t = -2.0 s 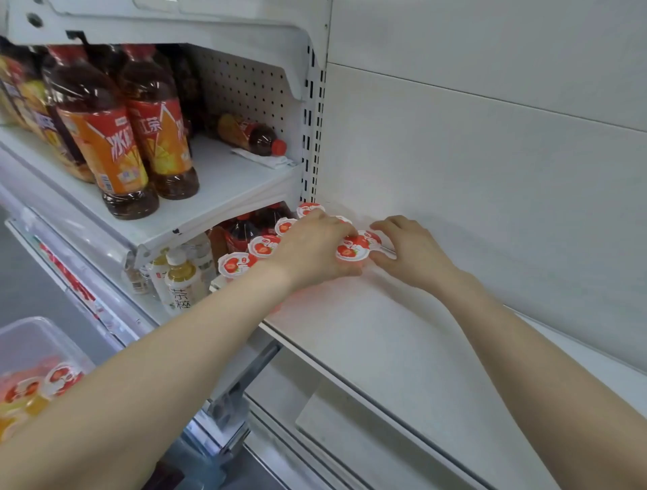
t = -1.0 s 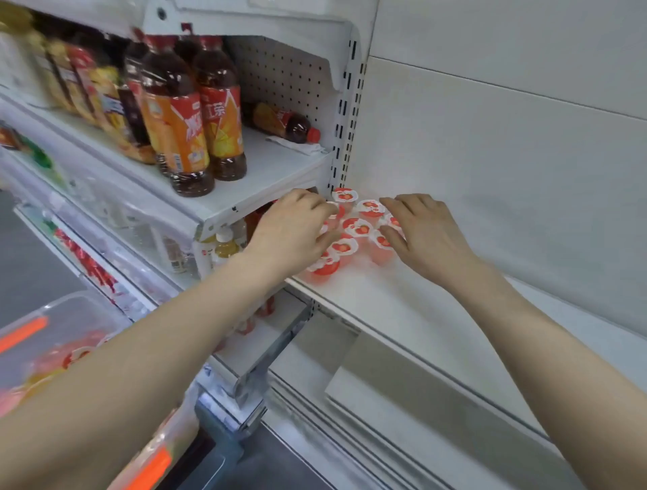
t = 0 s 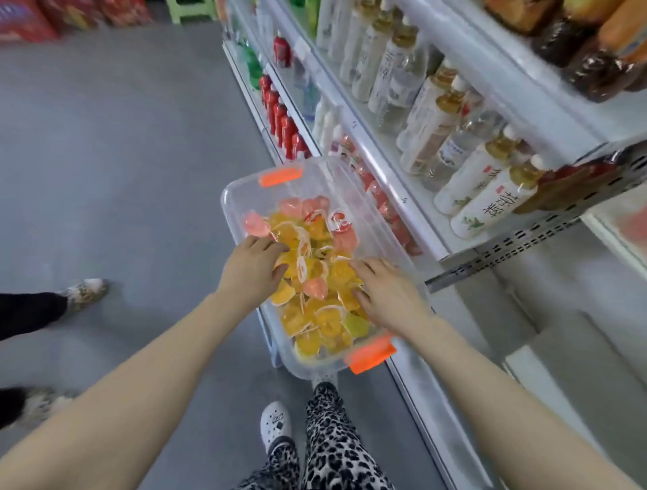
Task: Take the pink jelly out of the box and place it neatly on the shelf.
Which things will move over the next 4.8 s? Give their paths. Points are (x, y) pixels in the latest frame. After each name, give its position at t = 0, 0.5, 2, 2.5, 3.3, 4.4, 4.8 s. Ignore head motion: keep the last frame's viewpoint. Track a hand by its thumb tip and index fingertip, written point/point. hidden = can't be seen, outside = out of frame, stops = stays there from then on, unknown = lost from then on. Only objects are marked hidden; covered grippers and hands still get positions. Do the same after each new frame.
pink jelly cup: hidden hidden (307, 238) (428, 281) outside outside outside
pink jelly cup: hidden hidden (364, 266) (519, 313) outside outside outside
left hand: (281, 273)/(281, 256) (283, 268)/(286, 254) (326, 258)/(306, 226) (440, 315)/(433, 274) outside outside outside
right hand: (357, 293)/(353, 264) (338, 226)/(330, 207) (362, 280)/(357, 247) (492, 321)/(520, 283) outside outside outside

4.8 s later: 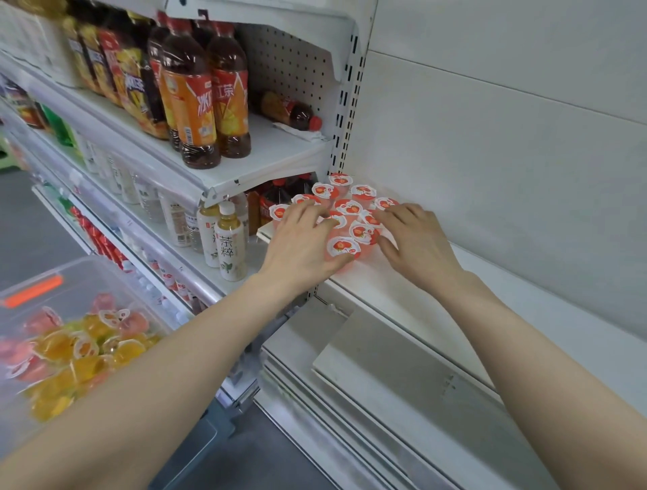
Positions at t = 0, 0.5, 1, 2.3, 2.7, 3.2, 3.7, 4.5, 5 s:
pink jelly cup: hidden hidden hidden hidden hidden (67, 328) (228, 288) (370, 234) (369, 229)
pink jelly cup: (158, 377) (158, 377) (158, 377) (139, 361) (132, 356) (127, 335) (301, 297) (423, 239) (414, 222)
left hand: (351, 255)/(332, 225) (225, 249)/(219, 225) (38, 355)/(45, 335) (37, 331)/(55, 307) (29, 340)/(41, 318) (70, 350)/(53, 316) (235, 315)/(224, 276) (376, 251)/(369, 212) (385, 245)/(366, 211)
right hand: (384, 239)/(381, 218) (283, 244)/(286, 214) (123, 360)/(131, 328) (141, 361)/(139, 351) (124, 352)/(131, 345) (99, 346)/(120, 315) (278, 310)/(298, 278) (412, 250)/(425, 234) (404, 230)/(415, 220)

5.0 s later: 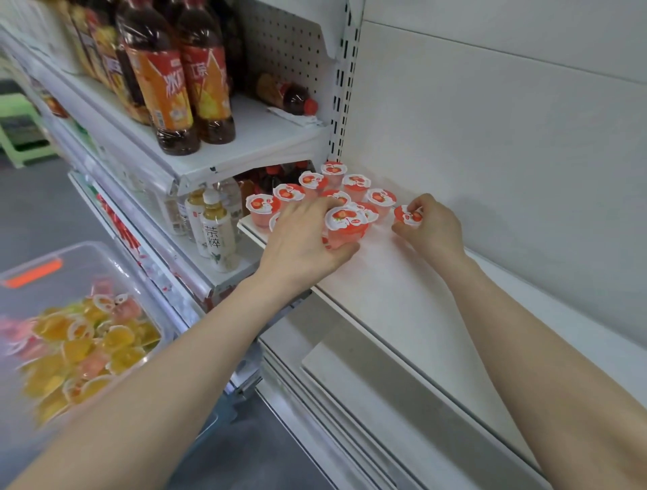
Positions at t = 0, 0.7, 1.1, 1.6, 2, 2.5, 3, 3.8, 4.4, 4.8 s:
pink jelly cup: (345, 223) (394, 236) stops
pink jelly cup: (126, 309) (126, 309) (126, 309) (126, 309) (126, 309) (126, 309) (125, 318) (122, 335) (130, 349) (129, 351)
left hand: (359, 242)/(342, 203) (399, 252)/(382, 226) (403, 257)/(388, 220) (272, 216)/(269, 196) (54, 255)/(62, 240) (9, 366)/(15, 354) (18, 374)/(26, 359) (71, 361)/(89, 350) (81, 362)/(79, 344) (71, 374)/(90, 350)
right hand: (395, 226)/(409, 214) (423, 228)/(428, 208) (426, 221)/(432, 201) (324, 207)/(333, 183) (121, 263)/(134, 231) (112, 333)/(104, 314) (120, 305)/(113, 302) (114, 343)/(119, 326) (123, 358)/(123, 332) (119, 357)/(122, 340)

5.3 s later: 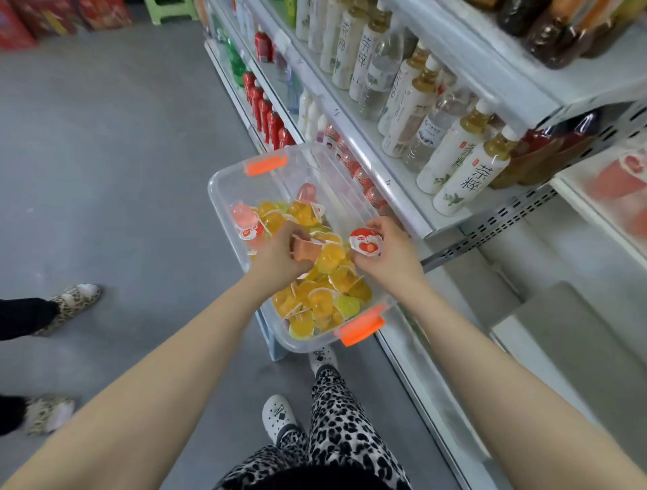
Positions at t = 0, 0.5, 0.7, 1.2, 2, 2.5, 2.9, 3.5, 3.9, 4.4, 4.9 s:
pink jelly cup: (305, 249) (427, 221) (536, 238) outside outside outside outside outside outside stops
pink jelly cup: (366, 242) (519, 228) outside outside outside outside outside outside stops
left hand: (313, 265)/(307, 239) (443, 243)/(433, 208) (552, 264)/(559, 224) outside outside outside outside outside outside (495, 227)/(507, 189) (271, 243)/(271, 221)
right hand: (352, 254)/(365, 228) (490, 239)/(512, 204) (642, 260)/outside outside outside outside outside outside outside (625, 239)/(625, 191) (349, 234)/(334, 210)

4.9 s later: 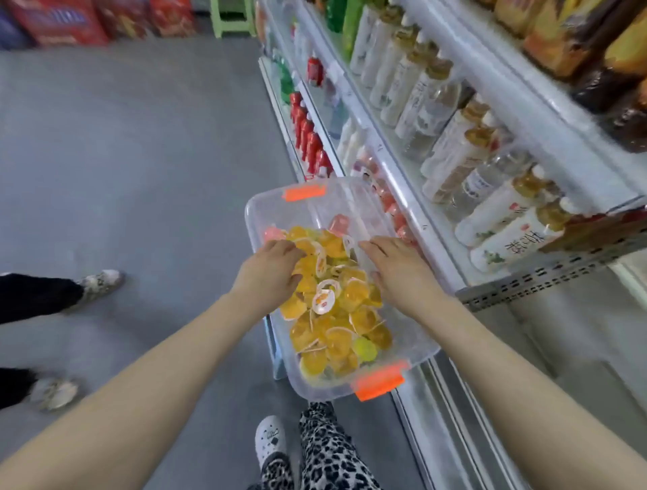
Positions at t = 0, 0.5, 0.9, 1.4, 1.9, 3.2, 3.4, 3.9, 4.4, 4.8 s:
pink jelly cup: (274, 235) (274, 235) (296, 245) (332, 262) (383, 285) outside outside outside outside outside
pink jelly cup: (339, 224) (338, 230) (338, 234) (351, 238) (474, 312) outside outside outside outside outside
left hand: (299, 276)/(303, 252) (298, 266)/(300, 254) (281, 242)/(282, 230) (285, 234)/(287, 217) (394, 302)/(388, 266) outside outside outside outside outside
right hand: (380, 279)/(368, 252) (342, 228)/(329, 216) (344, 227)/(340, 221) (360, 247)/(351, 220) (458, 319)/(482, 308) outside outside outside outside outside

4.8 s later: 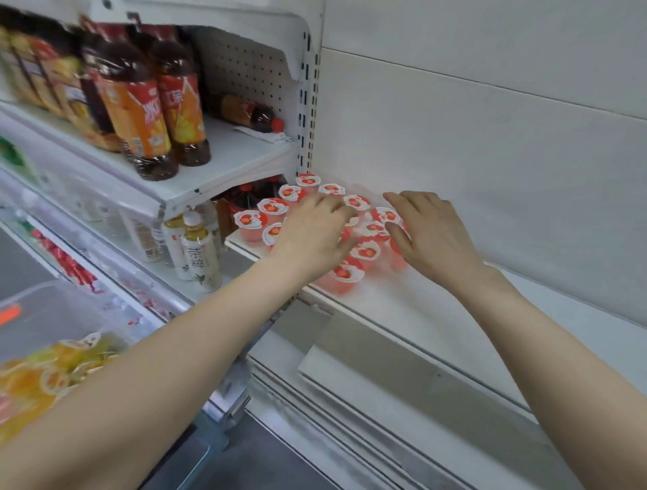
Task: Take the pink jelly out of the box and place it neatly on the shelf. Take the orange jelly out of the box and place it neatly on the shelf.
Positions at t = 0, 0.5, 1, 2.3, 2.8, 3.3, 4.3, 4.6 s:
pink jelly cup: hidden hidden hidden (54, 371) (81, 363) (80, 368) (327, 316) (416, 288)
orange jelly cup: hidden hidden hidden hidden hidden hidden (225, 318) (322, 307)
left hand: (357, 237)/(350, 214) (108, 297)/(109, 274) outside outside (2, 423)/(10, 413) (5, 404)/(5, 373) (235, 336)/(246, 294) (332, 329)/(332, 284)
right hand: (393, 224)/(391, 201) (184, 298)/(187, 263) (73, 400)/(68, 376) (44, 383)/(60, 356) (77, 366)/(83, 347) (74, 376)/(79, 348) (307, 325)/(328, 309) (398, 296)/(416, 283)

